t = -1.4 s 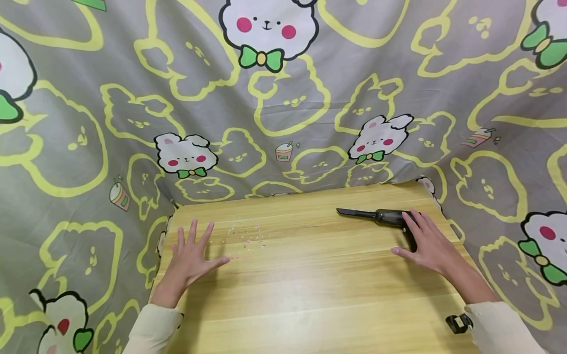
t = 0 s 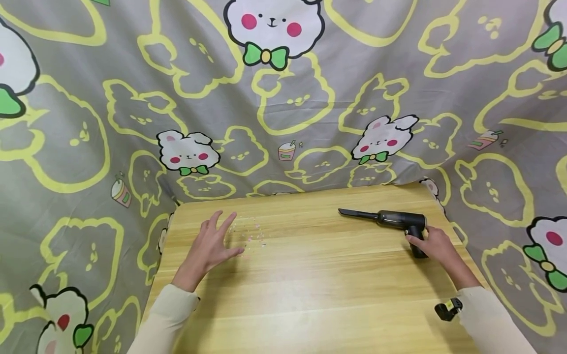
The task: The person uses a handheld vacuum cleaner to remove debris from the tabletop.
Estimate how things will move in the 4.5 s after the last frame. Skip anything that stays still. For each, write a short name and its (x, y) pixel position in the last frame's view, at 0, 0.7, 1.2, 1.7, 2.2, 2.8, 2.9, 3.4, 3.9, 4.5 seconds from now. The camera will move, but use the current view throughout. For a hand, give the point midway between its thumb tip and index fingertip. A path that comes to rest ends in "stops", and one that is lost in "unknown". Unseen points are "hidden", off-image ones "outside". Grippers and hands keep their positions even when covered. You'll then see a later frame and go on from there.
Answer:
black handheld vacuum cleaner: (395, 219) (395, 219) (394, 219) (395, 218) (396, 218) (395, 220) (395, 220) (392, 221) (387, 223) (379, 225)
left hand: (238, 233) (251, 230) (264, 229) (275, 227) (287, 229) (299, 230) (301, 231) (310, 231) (322, 232) (327, 233)
right hand: (421, 233) (418, 239) (416, 241) (416, 241) (415, 239) (414, 239) (413, 239) (408, 243) (404, 242) (397, 243)

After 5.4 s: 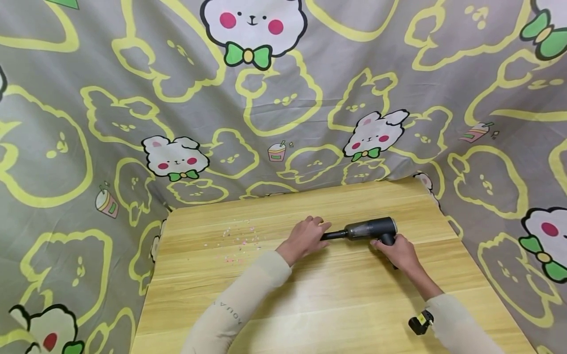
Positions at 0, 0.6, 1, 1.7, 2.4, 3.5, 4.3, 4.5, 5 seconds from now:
black handheld vacuum cleaner: (364, 229) (356, 231) (348, 232) (344, 235) (339, 237) (331, 235) (325, 233) (324, 233) (321, 231)
left hand: (332, 235) (332, 238) (326, 236) (317, 238) (311, 241) (305, 237) (301, 235) (300, 234) (297, 233)
right hand: (382, 245) (373, 246) (365, 249) (359, 255) (355, 258) (347, 256) (342, 254) (340, 254) (337, 251)

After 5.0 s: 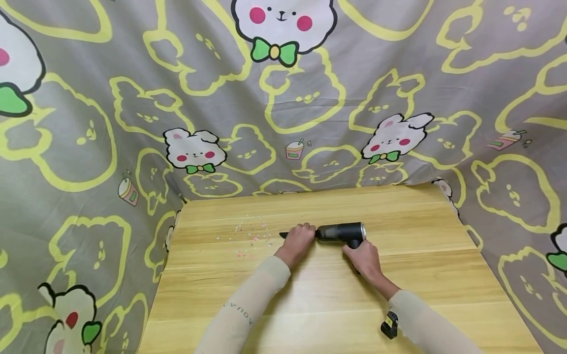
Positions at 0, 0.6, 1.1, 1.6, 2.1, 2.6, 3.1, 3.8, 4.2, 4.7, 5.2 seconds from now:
black handheld vacuum cleaner: (335, 232) (331, 231) (328, 231) (325, 230) (322, 227) (321, 226) (320, 225) (319, 221) (318, 220) stops
left hand: (310, 232) (306, 231) (303, 230) (301, 229) (299, 227) (297, 225) (298, 224) (298, 222) (296, 219) stops
right hand: (350, 253) (346, 251) (342, 251) (339, 249) (337, 247) (335, 245) (335, 244) (333, 239) stops

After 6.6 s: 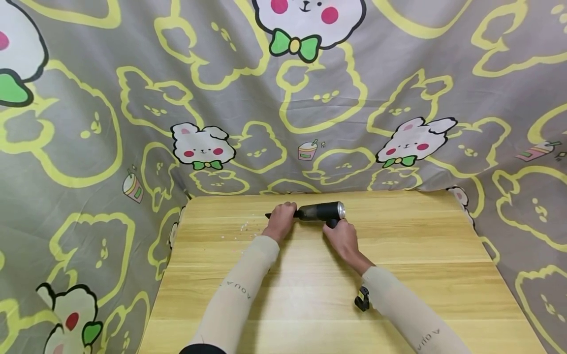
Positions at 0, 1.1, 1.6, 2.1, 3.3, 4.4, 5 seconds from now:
black handheld vacuum cleaner: (316, 211) (301, 207) (305, 206) (314, 207) (324, 218) (330, 231) (332, 236)
left hand: (295, 212) (281, 211) (285, 213) (292, 212) (298, 221) (302, 233) (304, 238)
right hand: (331, 230) (316, 222) (322, 221) (331, 223) (342, 235) (347, 250) (350, 256)

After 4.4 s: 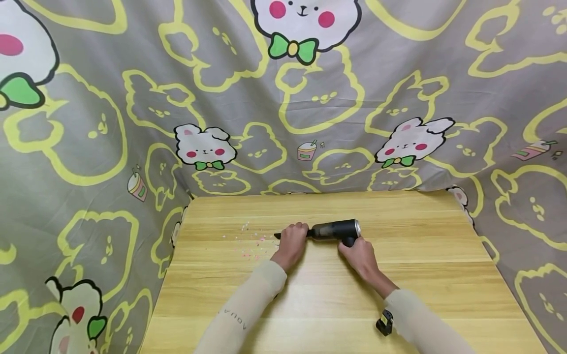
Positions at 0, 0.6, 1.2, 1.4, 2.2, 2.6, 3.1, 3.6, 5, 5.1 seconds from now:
black handheld vacuum cleaner: (330, 230) (332, 235) (328, 233) (325, 231) (316, 230) (316, 235) (316, 242) stops
left hand: (302, 233) (304, 237) (303, 234) (301, 233) (292, 234) (292, 239) (291, 244) (287, 249) (291, 247) (291, 246)
right hand: (347, 249) (349, 255) (342, 251) (339, 251) (331, 248) (331, 253) (332, 260) (328, 265) stops

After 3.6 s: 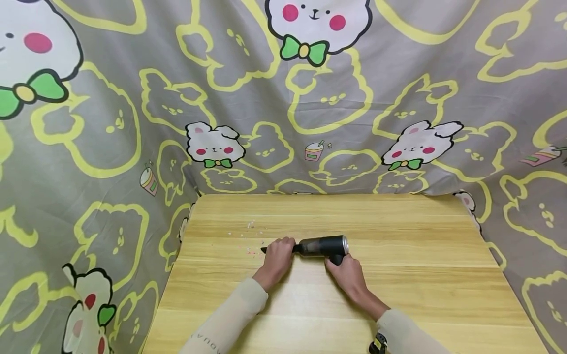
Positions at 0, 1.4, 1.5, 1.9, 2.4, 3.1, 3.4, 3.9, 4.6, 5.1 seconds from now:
black handheld vacuum cleaner: (317, 247) (320, 247) (321, 246) (323, 240) (321, 234) (315, 228) (313, 225) (309, 221) (303, 215) (299, 214)
left hand: (292, 248) (296, 246) (296, 245) (299, 240) (298, 232) (293, 228) (290, 225) (287, 222) (281, 218) (277, 217)
right hand: (332, 265) (332, 265) (332, 264) (334, 258) (333, 251) (328, 246) (325, 243) (322, 239) (316, 232) (313, 230)

